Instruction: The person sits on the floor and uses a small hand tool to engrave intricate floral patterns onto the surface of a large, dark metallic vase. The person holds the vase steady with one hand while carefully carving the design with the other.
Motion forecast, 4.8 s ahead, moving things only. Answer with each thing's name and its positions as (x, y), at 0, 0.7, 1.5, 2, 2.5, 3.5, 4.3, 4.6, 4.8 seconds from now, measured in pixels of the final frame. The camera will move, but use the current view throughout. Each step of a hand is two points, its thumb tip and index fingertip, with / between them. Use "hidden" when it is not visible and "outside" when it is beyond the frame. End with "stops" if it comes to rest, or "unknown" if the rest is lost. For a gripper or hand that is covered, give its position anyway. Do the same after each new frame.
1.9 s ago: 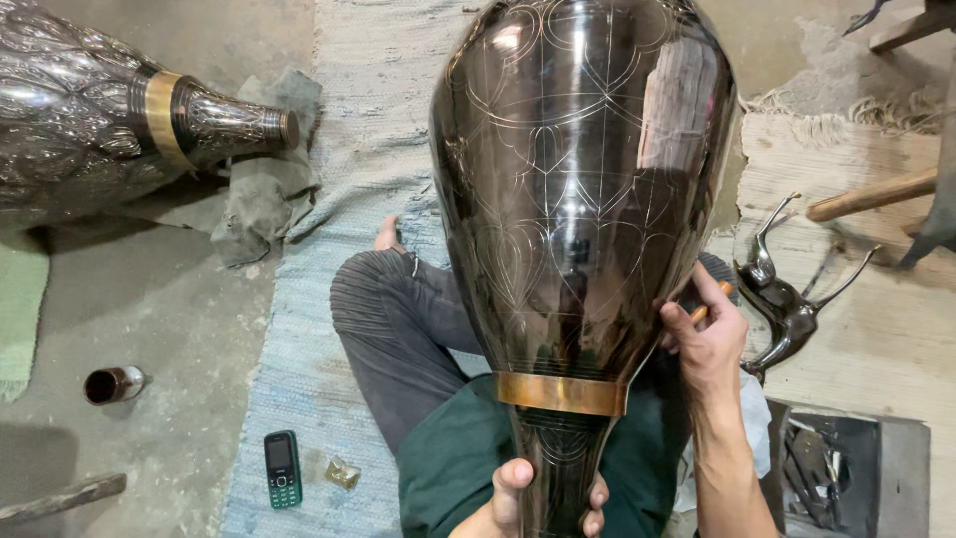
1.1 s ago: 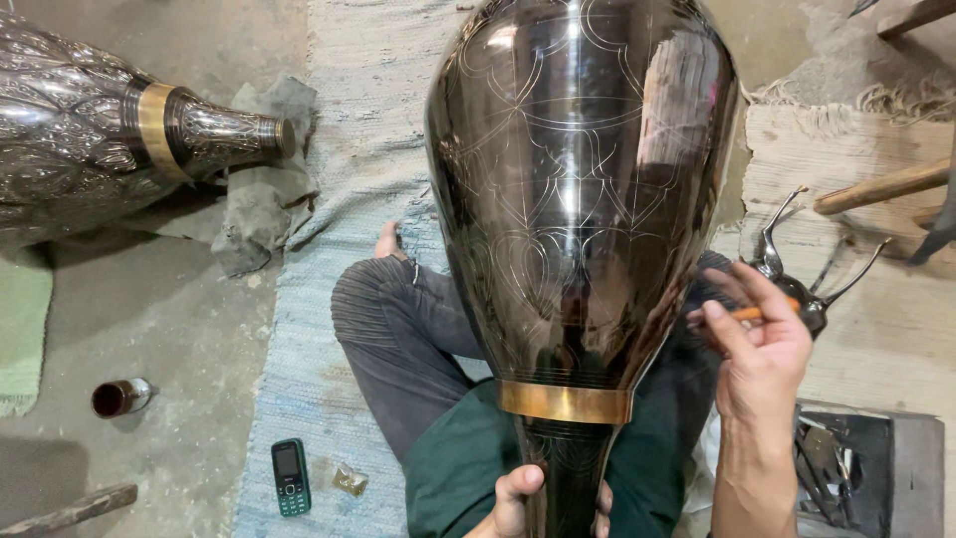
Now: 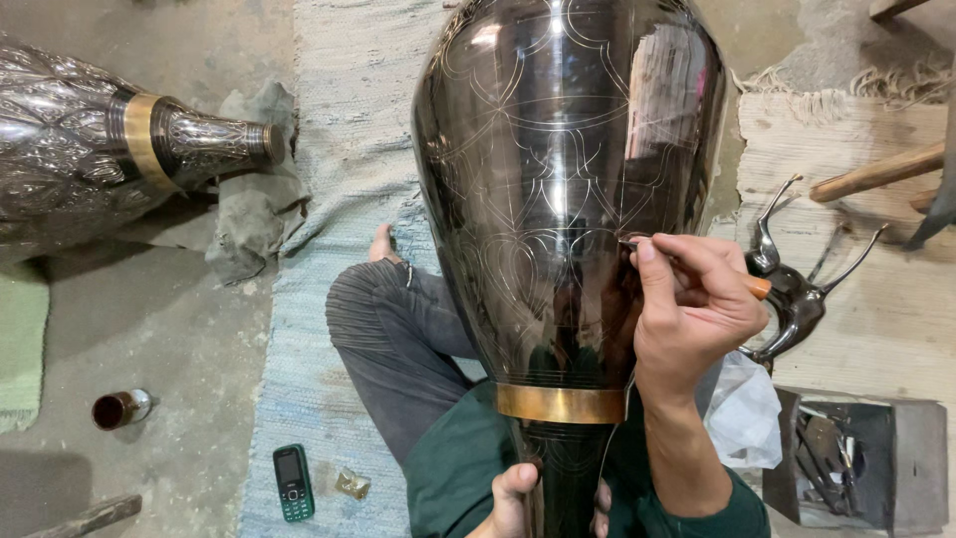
engraving tool with orange handle: (696, 265) (691, 264) (691, 272) (698, 264) (673, 258) (673, 260) (667, 255) (655, 252) (658, 252)
right hand: (644, 243)/(657, 241) (633, 242)/(643, 246) (639, 246)/(657, 243) (646, 241)/(662, 238) (614, 235)/(628, 236) (610, 235)/(618, 242) (603, 236)/(610, 239) (594, 240)/(598, 239) (595, 236)/(600, 238)

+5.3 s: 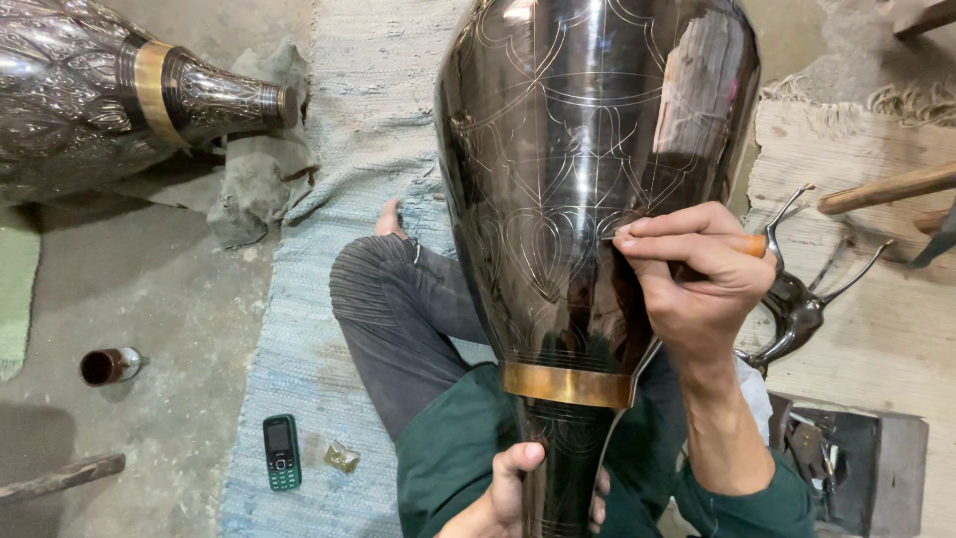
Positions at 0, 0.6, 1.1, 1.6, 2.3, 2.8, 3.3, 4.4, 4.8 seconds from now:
engraving tool with orange handle: (686, 242) (687, 237) (682, 237) (684, 238) (689, 245) (691, 255) (693, 259) (708, 267) (748, 227)
left hand: (537, 440)/(597, 464) (531, 441)/(598, 450) (528, 439)/(596, 444) (523, 439)/(593, 443) (518, 437)/(590, 447) (518, 438)/(590, 448) (516, 437)/(588, 444) (519, 435)/(592, 445) (523, 441)/(595, 439)
right hand: (626, 234)/(627, 235) (630, 231)/(628, 236) (623, 241)/(627, 245) (629, 246)/(630, 253) (633, 252)/(637, 260) (639, 261)/(643, 271) (643, 268)/(647, 281) (652, 276)/(664, 291) (693, 235)/(710, 234)

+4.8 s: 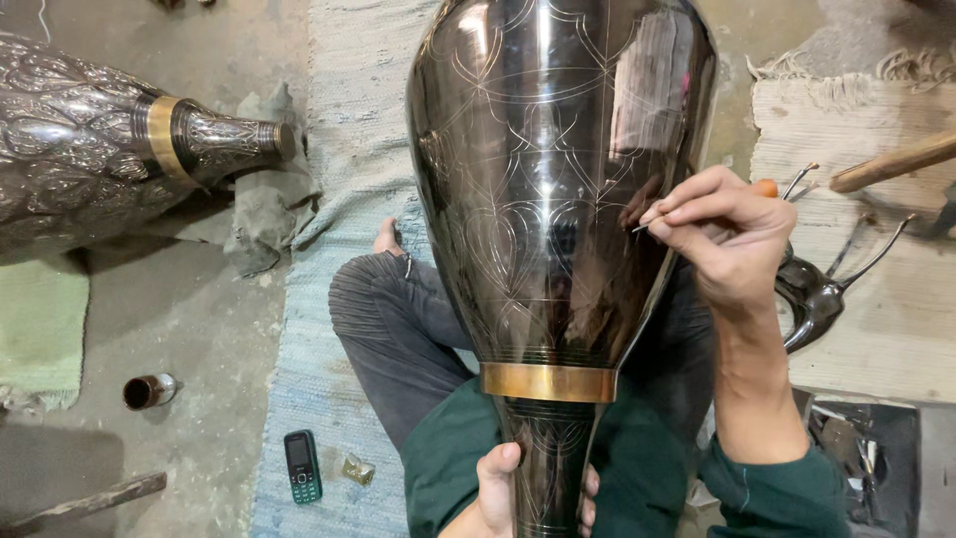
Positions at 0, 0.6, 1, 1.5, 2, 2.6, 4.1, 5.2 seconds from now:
engraving tool with orange handle: (705, 208) (701, 189) (703, 187) (704, 189) (700, 189) (712, 214) (702, 254) (695, 277)
right hand: (652, 221)/(667, 219) (645, 205)/(657, 206) (645, 201)/(660, 207) (646, 201)/(660, 205) (643, 201)/(656, 209) (653, 212)/(667, 221) (651, 239)/(663, 249) (648, 256)/(659, 266)

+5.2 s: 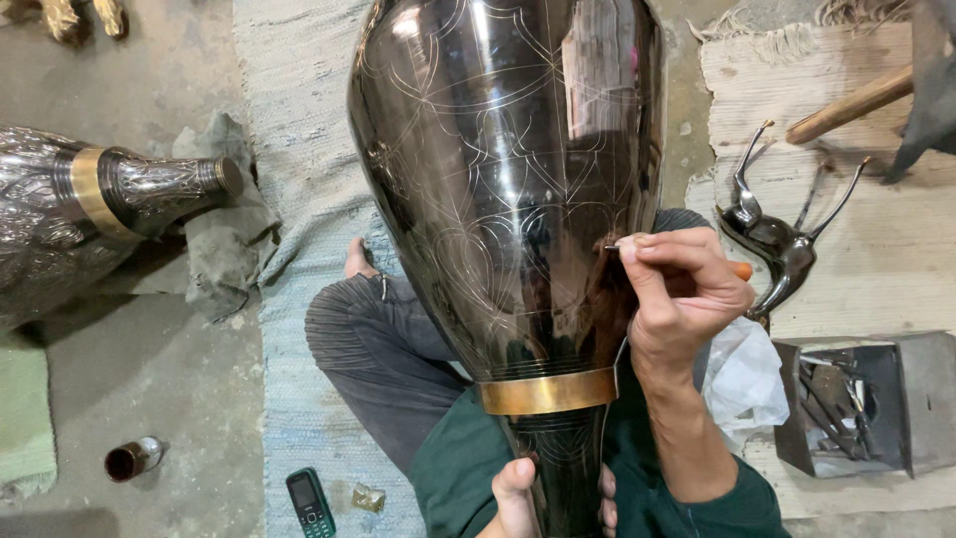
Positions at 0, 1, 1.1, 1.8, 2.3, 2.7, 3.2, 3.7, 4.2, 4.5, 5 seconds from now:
engraving tool with orange handle: (678, 259) (675, 275) (675, 278) (663, 291) (658, 303) (653, 310) (650, 311) (729, 515) (687, 349) (671, 289) (654, 220)
right hand: (628, 244)/(640, 253) (625, 258)/(637, 267) (622, 260)/(635, 271) (612, 272)/(625, 282) (604, 282)/(617, 294) (599, 290)/(611, 301) (597, 298)/(610, 309) (768, 534)/outside outside outside (619, 208)/(648, 166)

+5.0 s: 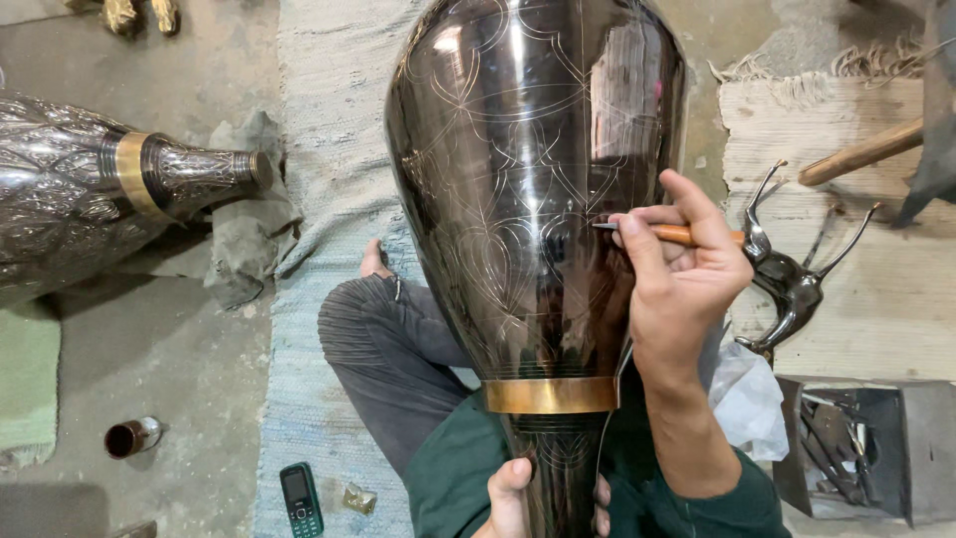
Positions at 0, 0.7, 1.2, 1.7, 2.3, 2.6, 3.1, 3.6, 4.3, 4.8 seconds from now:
engraving tool with orange handle: (669, 233) (656, 244) (646, 246) (643, 247) (646, 239) (644, 241) (648, 238) (652, 239) (660, 255) (661, 260)
right hand: (637, 219)/(668, 182) (608, 225)/(618, 222) (593, 227)/(601, 229) (592, 228)/(600, 229) (592, 230)/(600, 229) (590, 238)/(596, 239) (593, 237)/(599, 238) (597, 237)/(604, 242) (602, 254)/(612, 259) (604, 262)/(612, 267)

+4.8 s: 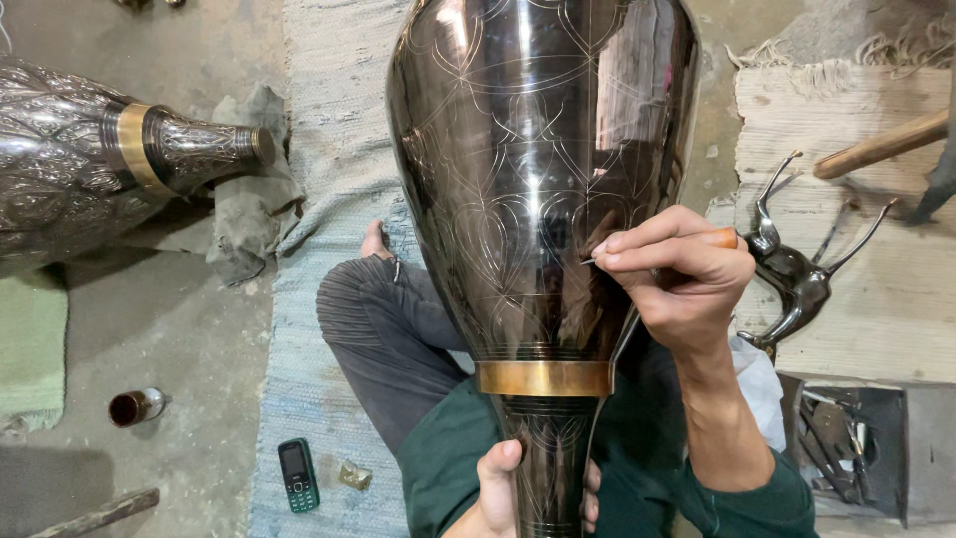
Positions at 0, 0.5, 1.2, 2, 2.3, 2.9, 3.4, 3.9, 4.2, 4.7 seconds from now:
engraving tool with orange handle: (662, 250) (664, 257) (684, 190) (679, 170) (681, 173) (686, 191) (686, 211) (687, 224) (685, 234) (682, 244)
right hand: (603, 250)/(610, 255) (609, 262)/(616, 269) (626, 204)/(640, 192) (614, 186)/(626, 186) (616, 188)/(628, 191) (620, 196)/(635, 203) (624, 206)/(637, 219) (627, 216)/(640, 231) (625, 223)/(639, 235) (622, 232)/(637, 247)

